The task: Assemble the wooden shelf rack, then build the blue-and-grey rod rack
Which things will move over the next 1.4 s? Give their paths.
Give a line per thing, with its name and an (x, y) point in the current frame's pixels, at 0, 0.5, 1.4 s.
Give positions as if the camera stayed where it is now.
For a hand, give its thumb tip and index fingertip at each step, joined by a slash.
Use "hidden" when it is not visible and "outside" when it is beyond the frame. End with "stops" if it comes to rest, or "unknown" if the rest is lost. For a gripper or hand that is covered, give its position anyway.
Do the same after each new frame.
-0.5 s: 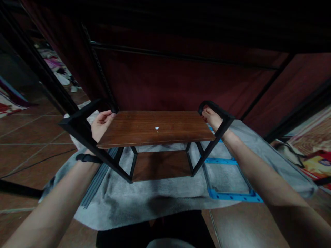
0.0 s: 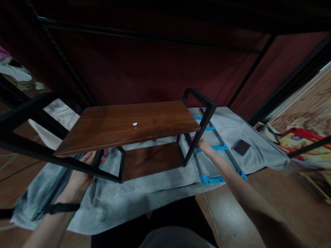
wooden two-tier shelf rack with black frame: (139, 136) (139, 136) (145, 136)
left hand: (101, 153)/(103, 151) (119, 184)/(119, 182) (117, 185)/(119, 185)
right hand: (190, 140)/(193, 142) (186, 164)/(187, 167) (185, 165)/(186, 166)

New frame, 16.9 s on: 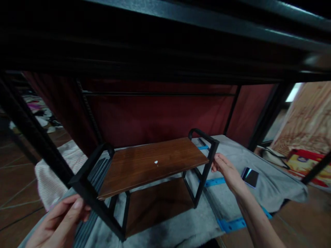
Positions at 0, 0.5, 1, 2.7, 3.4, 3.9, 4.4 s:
right hand: (215, 155)/(212, 163) (215, 155)/(212, 161) (213, 157)/(212, 162) (213, 141)/(208, 143) (203, 133)/(198, 138) (201, 136)/(196, 138) (201, 133)/(196, 133)

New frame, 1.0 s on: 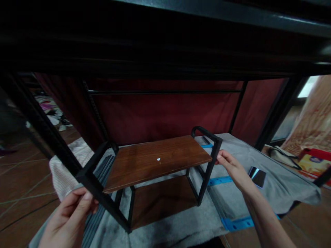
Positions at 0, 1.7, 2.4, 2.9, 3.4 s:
left hand: (94, 195)/(93, 192) (79, 159)/(97, 161) (88, 153)/(100, 157) (89, 147)/(105, 163) (87, 158)/(90, 156)
right hand: (217, 155)/(216, 161) (217, 139)/(212, 141) (206, 131)/(201, 136) (204, 133)/(199, 136) (205, 131)/(199, 130)

